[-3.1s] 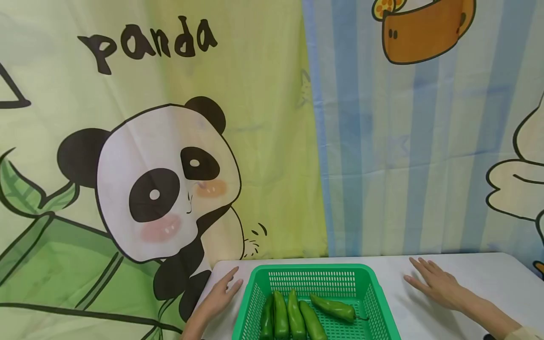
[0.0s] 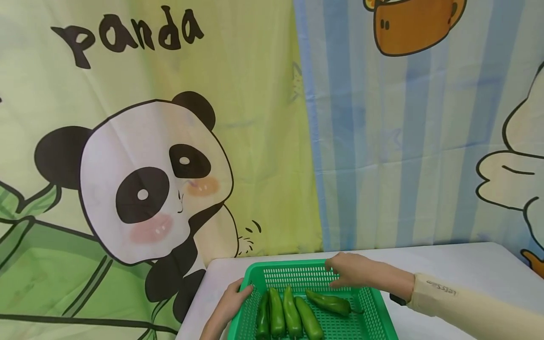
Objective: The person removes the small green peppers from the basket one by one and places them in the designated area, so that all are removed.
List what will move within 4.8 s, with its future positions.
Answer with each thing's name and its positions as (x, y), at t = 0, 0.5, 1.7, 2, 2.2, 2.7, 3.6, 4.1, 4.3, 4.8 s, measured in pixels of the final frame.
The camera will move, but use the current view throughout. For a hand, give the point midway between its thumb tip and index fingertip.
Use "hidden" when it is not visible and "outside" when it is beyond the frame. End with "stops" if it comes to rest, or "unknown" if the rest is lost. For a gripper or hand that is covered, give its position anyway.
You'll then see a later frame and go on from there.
green pepper: (330, 303) (330, 303) (333, 305) (333, 305) (334, 304) (333, 300) (342, 285) (356, 280) (361, 280) (376, 276)
right hand: (328, 285) (323, 298) (324, 304) unknown

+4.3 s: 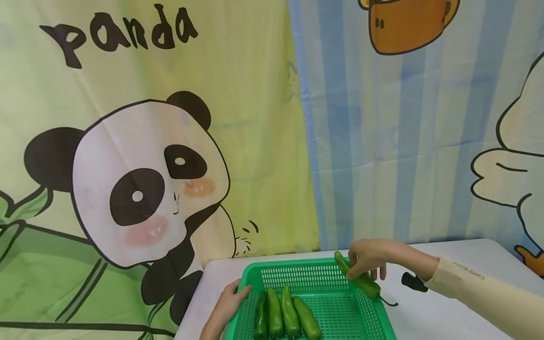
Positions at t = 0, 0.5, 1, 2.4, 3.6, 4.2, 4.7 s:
green pepper: (359, 279) (375, 274) (388, 280) (407, 305) (405, 300) stops
right hand: (351, 277) (368, 273) (382, 279) (396, 298) (390, 278) (366, 268) (341, 272)

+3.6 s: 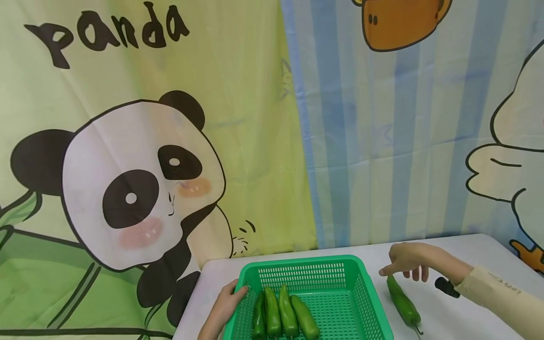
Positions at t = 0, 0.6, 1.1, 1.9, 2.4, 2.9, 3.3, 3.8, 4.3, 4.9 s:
right hand: (387, 275) (363, 265) (338, 270) (311, 292) (303, 308) (299, 312) (300, 312) (299, 309) (303, 312) (304, 308)

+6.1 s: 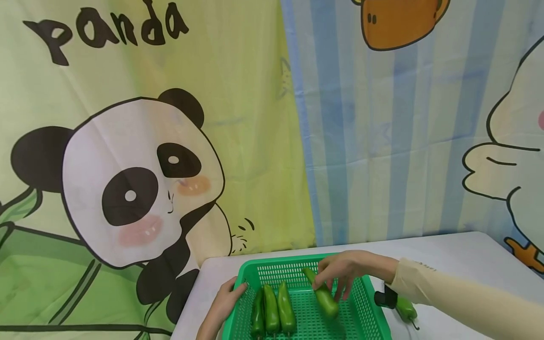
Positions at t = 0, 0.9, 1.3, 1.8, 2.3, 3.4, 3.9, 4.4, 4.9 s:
green pepper: (322, 294) (346, 281) (357, 275) (369, 273) (380, 272) (400, 283) (412, 291) (418, 298) (417, 299)
right hand: (316, 286) (341, 271) (352, 266) (365, 264) (377, 264) (398, 274) (407, 282) (410, 289) (408, 289)

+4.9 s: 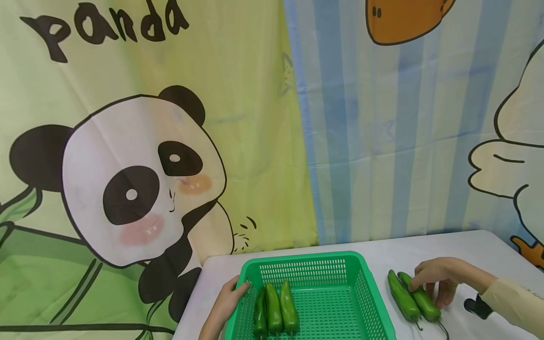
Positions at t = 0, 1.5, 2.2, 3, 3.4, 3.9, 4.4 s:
right hand: (413, 288) (408, 275) (399, 266) (391, 263) (385, 257) (369, 256) (354, 259)

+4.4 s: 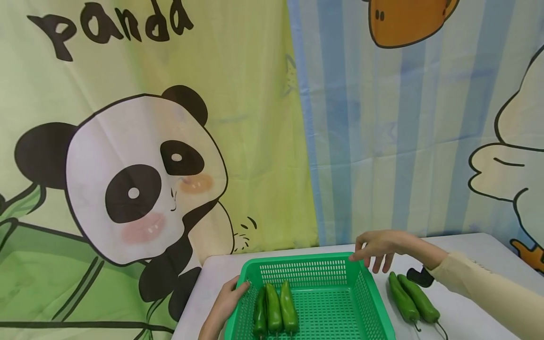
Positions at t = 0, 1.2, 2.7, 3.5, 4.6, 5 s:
green pepper: (289, 308) (289, 308) hidden (296, 309) (302, 309) (307, 304)
right hand: (354, 260) (312, 296) unknown

